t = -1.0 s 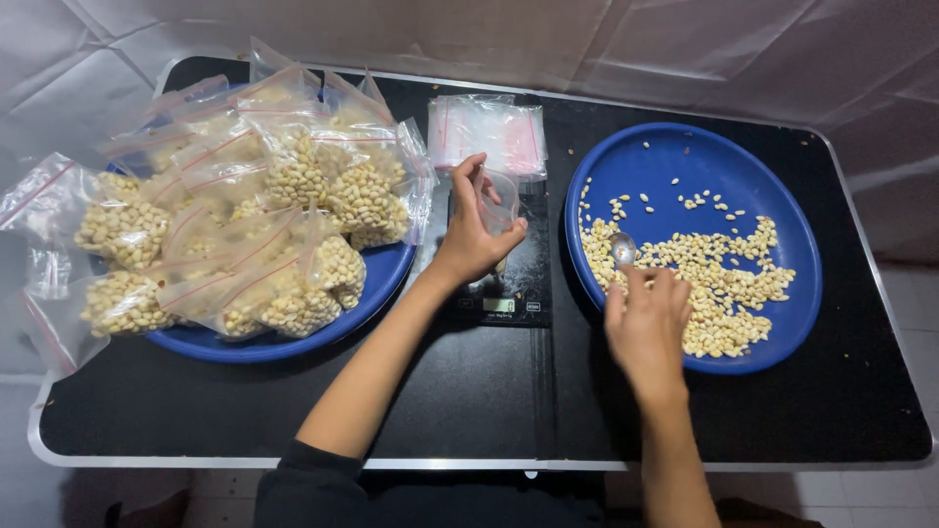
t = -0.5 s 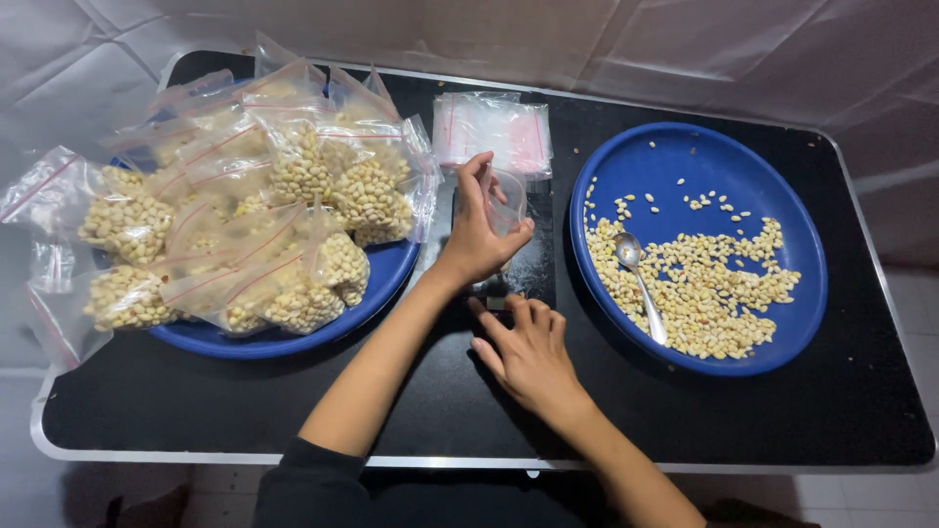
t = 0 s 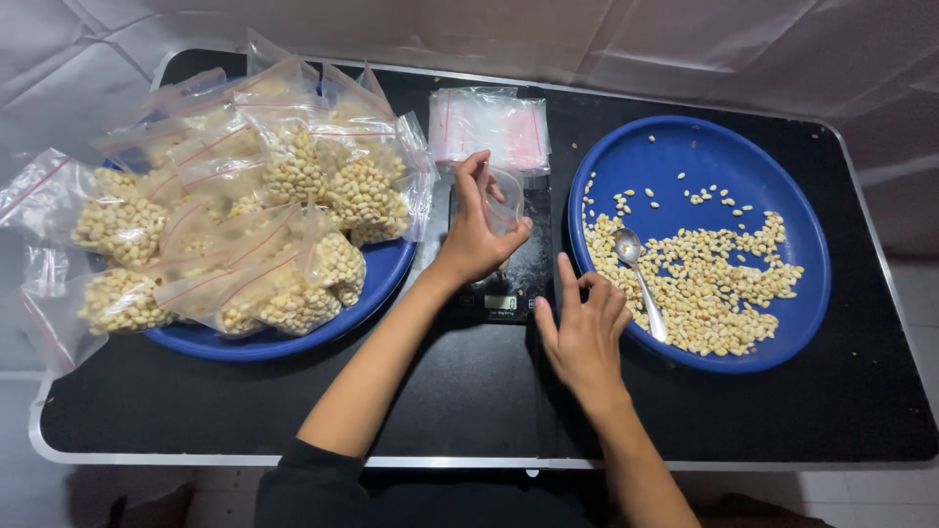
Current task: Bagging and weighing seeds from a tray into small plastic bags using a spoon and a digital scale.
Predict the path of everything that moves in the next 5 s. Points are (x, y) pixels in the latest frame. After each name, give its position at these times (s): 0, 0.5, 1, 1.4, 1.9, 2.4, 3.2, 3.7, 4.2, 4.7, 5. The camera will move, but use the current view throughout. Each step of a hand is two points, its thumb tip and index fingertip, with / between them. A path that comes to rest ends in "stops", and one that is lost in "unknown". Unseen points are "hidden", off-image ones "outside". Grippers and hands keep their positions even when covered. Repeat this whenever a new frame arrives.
metal spoon: (638, 276) (638, 276) (638, 276) (638, 276) (638, 276) (638, 276) (641, 269) (644, 276) (653, 276) (665, 262) (633, 236)
small clear zip bag: (502, 207) (499, 204) (497, 203) (498, 203) (496, 201) (496, 201) (505, 207) (511, 215) (517, 223) stops
left hand: (525, 221)/(485, 156) (527, 220)/(483, 151) (524, 217)/(479, 152) (525, 219)/(481, 152) (523, 217)/(477, 152) (525, 218)/(479, 152) (540, 218)/(499, 169) (548, 241)/(506, 174) (556, 252)/(514, 176) (559, 263)/(517, 176) (559, 253)/(522, 183)
right hand: (540, 302)/(563, 257) (510, 322)/(523, 276) (462, 355)/(468, 310) (462, 349)/(468, 300) (460, 349)/(472, 298) (463, 350)/(474, 299) (644, 293)/(650, 296) (660, 293)/(657, 288) (673, 292)/(664, 288) (682, 273)/(679, 275) (653, 245)/(653, 249)

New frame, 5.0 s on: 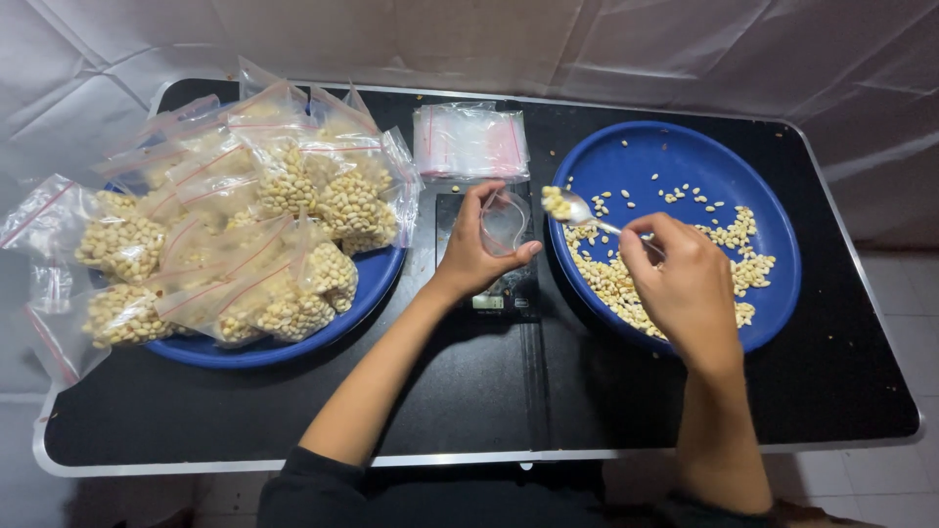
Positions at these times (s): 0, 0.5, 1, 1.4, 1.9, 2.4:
metal spoon: (603, 226) (538, 227) (687, 210) (704, 291) (649, 291) (659, 276)
right hand: (624, 235)/(625, 240) (568, 238)/(562, 240) (704, 228)/(710, 225) (723, 301)/(728, 306) (655, 304)/(658, 292) (694, 280)/(676, 278)

